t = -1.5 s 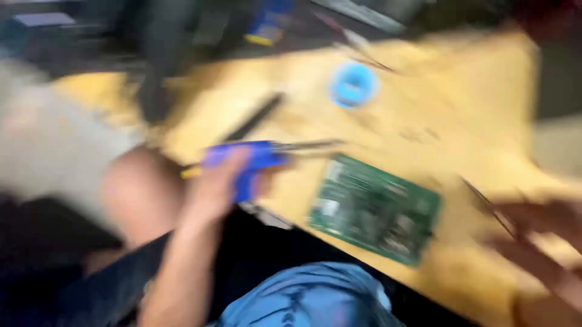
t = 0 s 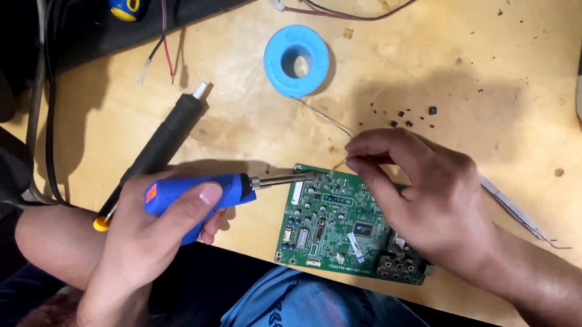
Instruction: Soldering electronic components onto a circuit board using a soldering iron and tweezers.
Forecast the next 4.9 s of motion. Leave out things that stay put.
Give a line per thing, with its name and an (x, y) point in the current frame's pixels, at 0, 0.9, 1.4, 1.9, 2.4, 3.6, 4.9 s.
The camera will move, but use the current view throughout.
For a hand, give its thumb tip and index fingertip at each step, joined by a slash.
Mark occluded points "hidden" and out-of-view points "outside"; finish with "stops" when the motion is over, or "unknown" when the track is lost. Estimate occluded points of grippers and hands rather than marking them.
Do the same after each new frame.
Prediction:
blue soldering iron: (229, 189) (223, 173) (230, 167) stops
solder wire from blue spool: (336, 124) (330, 127) (329, 128) (327, 128) stops
left hand: (215, 185)/(210, 224) (206, 162)/(201, 211) (217, 154)/(198, 209) (218, 153)/(199, 212) (218, 155)/(199, 212) stops
right hand: (357, 161)/(354, 147) (351, 169)/(352, 153) (347, 170)/(350, 157) (344, 171)/(347, 159) stops

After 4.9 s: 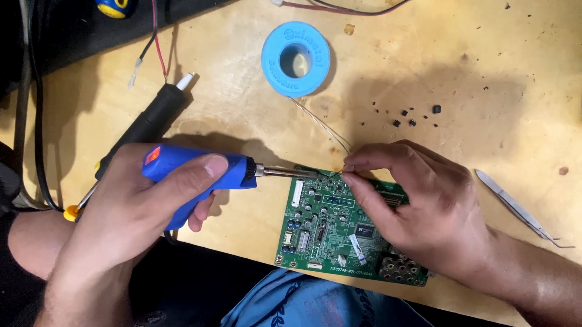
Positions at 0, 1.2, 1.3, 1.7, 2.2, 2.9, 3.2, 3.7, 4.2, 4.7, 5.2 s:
left hand: (223, 158)/(207, 216) (223, 160)/(203, 221) (222, 160)/(208, 216) (222, 161)/(213, 214) (219, 162)/(209, 215) (222, 162)/(202, 219) (221, 162)/(204, 218) (217, 162)/(202, 219) (219, 169)/(201, 224) stops

